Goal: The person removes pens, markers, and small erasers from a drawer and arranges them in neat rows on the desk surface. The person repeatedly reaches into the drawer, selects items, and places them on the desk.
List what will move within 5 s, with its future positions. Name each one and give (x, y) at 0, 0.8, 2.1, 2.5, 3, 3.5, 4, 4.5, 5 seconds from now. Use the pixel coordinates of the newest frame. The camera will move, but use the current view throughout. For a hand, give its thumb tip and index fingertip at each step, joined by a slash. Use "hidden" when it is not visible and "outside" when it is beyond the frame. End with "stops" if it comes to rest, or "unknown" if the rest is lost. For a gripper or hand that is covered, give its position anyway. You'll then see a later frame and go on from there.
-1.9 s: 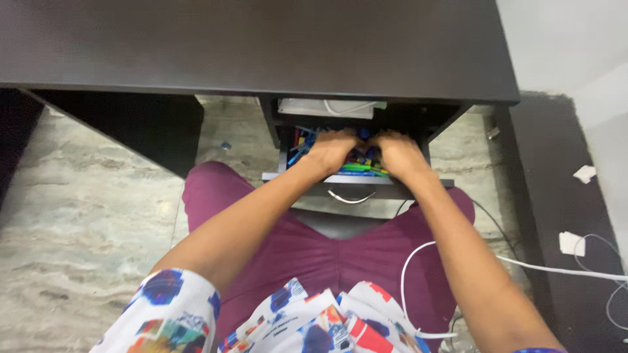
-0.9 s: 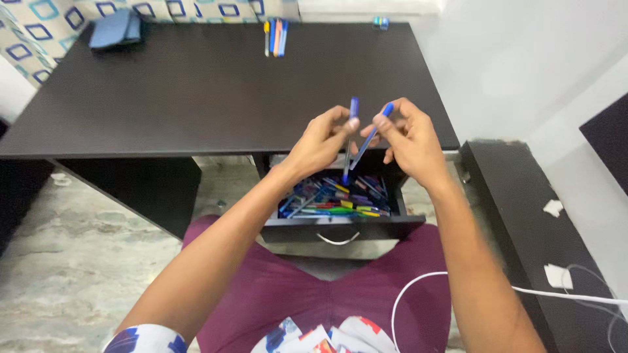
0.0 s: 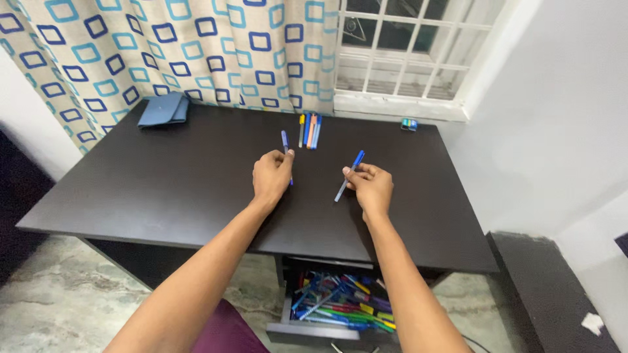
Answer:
clear pen with violet-blue cap and blue end: (287, 157) (291, 132) (296, 127) stops
clear pen with bright blue cap: (349, 176) (327, 135) (319, 129) stops
clear pen with lavender cap: hidden hidden hidden hidden hidden hidden hidden (373, 290) (387, 293)
left hand: (291, 152)/(290, 166) (304, 134)/(289, 144) (328, 165)/(323, 166) (379, 254)/(378, 253) (355, 296)/(360, 291) (335, 289)/(344, 278) (340, 287)/(353, 279) (347, 288)/(352, 276) (371, 294)/(372, 282)
right hand: (346, 170)/(354, 166) (323, 130)/(335, 128) (337, 163)/(336, 160) (388, 255)/(385, 250) (398, 307)/(387, 293) (386, 295)/(383, 280) (381, 302)/(385, 284) (384, 292)/(387, 282) (390, 288)/(392, 276)

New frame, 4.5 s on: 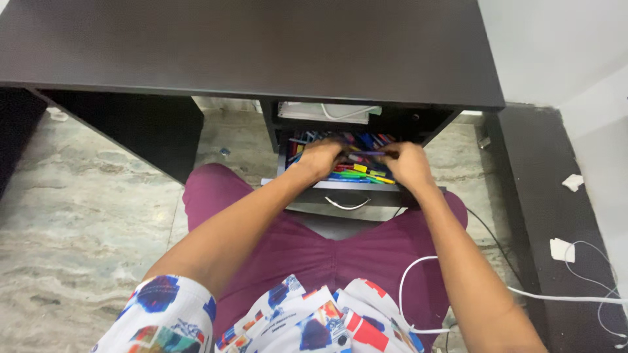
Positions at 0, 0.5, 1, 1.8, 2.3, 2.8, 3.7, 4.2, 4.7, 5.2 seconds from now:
clear pen with lavender cap: hidden (373, 146) (401, 52) outside outside outside outside outside stops
clear pen with lavender cap: (369, 153) (385, 143) (414, 37) outside outside outside outside outside stops
left hand: (343, 157)/(348, 146) (367, 156)/(369, 146) (405, 77)/(400, 86) outside outside outside outside outside (367, 112)/(372, 117) (338, 151)/(348, 141)
right hand: (380, 157)/(383, 149) (388, 145)/(391, 134) (413, 50)/(427, 12) outside outside outside outside (321, 8)/outside (389, 134)/(381, 133) (395, 157)/(394, 149)

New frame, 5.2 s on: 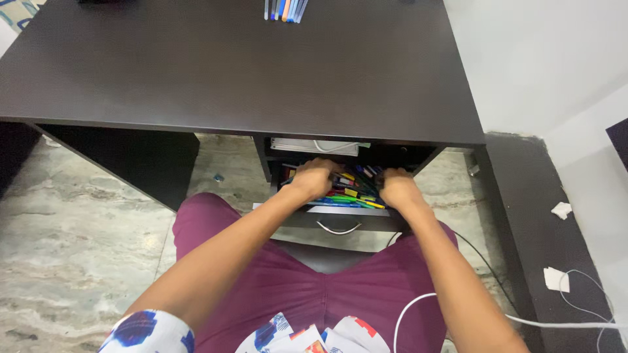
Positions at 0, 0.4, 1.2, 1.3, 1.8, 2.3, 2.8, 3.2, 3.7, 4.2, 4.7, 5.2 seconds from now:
translucent purple pen: hidden hidden hidden hidden (346, 172) (280, 31) (226, 9) (229, 1) outside outside stops
slim black pen: hidden hidden hidden hidden (367, 166) (377, 43) (346, 49) (328, 33) (312, 20) (305, 11) (305, 6) (305, 6)
left hand: (330, 181)/(340, 171) (331, 179)/(336, 177) (343, 182)/(341, 176) (351, 184)/(345, 175) (335, 163)/(334, 162) (261, 41)/(257, 41) (224, 19)/(219, 30) (234, 14)/(227, 22) (248, 9)/(241, 3) (256, 1)/(252, 3) outside (315, 37)/(317, 37)
right hand: (386, 187)/(385, 178) (379, 192)/(383, 183) (368, 189)/(370, 181) (366, 188)/(367, 178) (366, 171)/(365, 158) (376, 79)/(371, 44) (371, 32)/(381, 33) (347, 6)/(356, 1) (314, 22)/(320, 11) (308, 10)/(310, 1) (319, 5)/outside (331, 53)/(324, 46)

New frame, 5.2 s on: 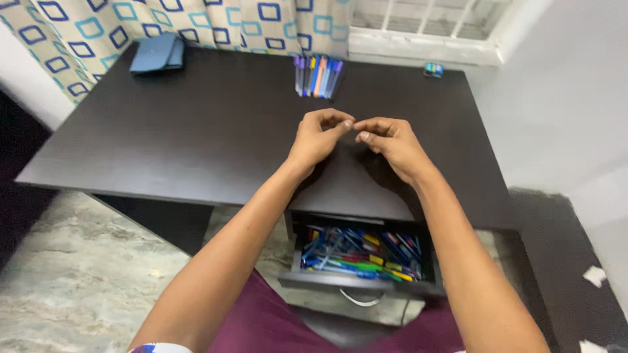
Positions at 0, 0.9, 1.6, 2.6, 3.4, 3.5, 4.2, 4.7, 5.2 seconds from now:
clear pen with green cap: hidden hidden hidden hidden hidden hidden (369, 260) (325, 128) (262, 82)
slim black pen: hidden hidden hidden hidden hidden hidden (383, 253) (425, 113) (376, 113)
left hand: (349, 124)/(350, 122) (366, 261)/(370, 254) (344, 246)/(353, 232) (342, 248)/(348, 242) (350, 240)/(353, 232) (355, 238)/(355, 232) (351, 244)/(342, 253) (306, 153)/(307, 152) (263, 104)/(262, 109)
right hand: (362, 136)/(356, 129) (407, 266)/(395, 252) (391, 260)/(393, 235) (392, 258)/(397, 241) (395, 258)/(393, 242) (392, 256)/(392, 248) (395, 252)/(394, 242) (438, 145)/(431, 122) (394, 111)/(408, 108)

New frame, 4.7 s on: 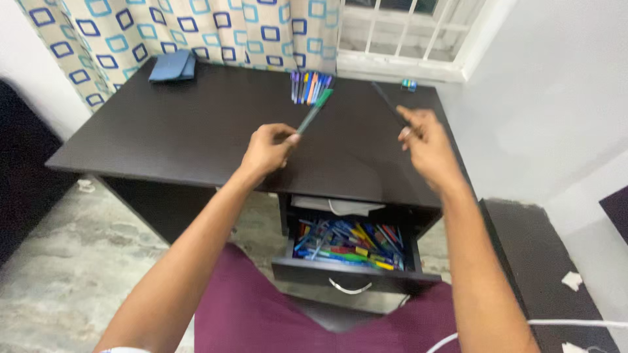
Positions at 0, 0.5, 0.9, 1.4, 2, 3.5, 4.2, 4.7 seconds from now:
clear pen with green cap: (312, 115) (262, 88) (273, 81) (290, 79) (286, 79) (283, 86) stops
slim black pen: (391, 102) (357, 111) (345, 97) (333, 91) stops
left hand: (297, 139)/(298, 139) (261, 103)/(260, 107) (272, 89)/(271, 95) (285, 80)/(278, 88) (287, 79)/(282, 86) (373, 222)/(373, 223) (334, 233)/(342, 229) (333, 235)/(338, 228)
right hand: (403, 128)/(397, 111) (371, 109)/(384, 108) (357, 83)/(371, 78) (336, 75)/(346, 73) (333, 82)/(338, 78) (385, 223)/(381, 222) (385, 241)/(379, 230) (372, 238)/(371, 234)

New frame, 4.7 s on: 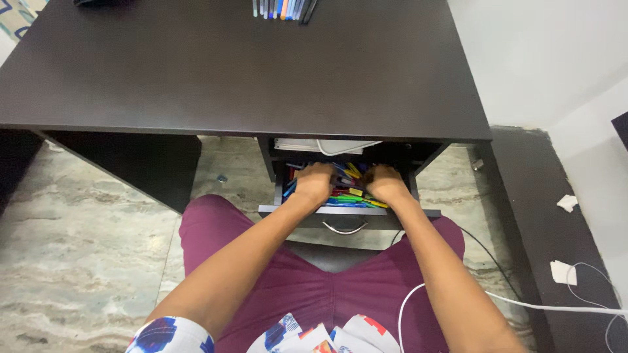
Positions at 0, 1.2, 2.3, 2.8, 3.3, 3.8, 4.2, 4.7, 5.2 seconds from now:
slim translucent grey pen: hidden hidden (237, 20) outside outside (247, 0) (250, 6) outside outside
clear pen with violet-blue cap and blue end: hidden hidden (366, 39) (337, 10) outside outside (317, 1) stops
left hand: (327, 184)/(332, 176) (328, 180)/(330, 180) (244, 54)/(241, 54) (232, 24)/(232, 30) (240, 14)/(239, 19) (249, 13)/(245, 17) (246, 14)/(247, 15) (256, 17)/(258, 21) (353, 114)/(357, 122)
right hand: (370, 183)/(369, 178) (378, 183)/(379, 178) (355, 78)/(376, 48) (335, 31)/(334, 33) (321, 13)/(324, 20) (316, 11)/(320, 22) (317, 19)/(319, 24) (315, 41)/(316, 41) (360, 129)/(358, 132)

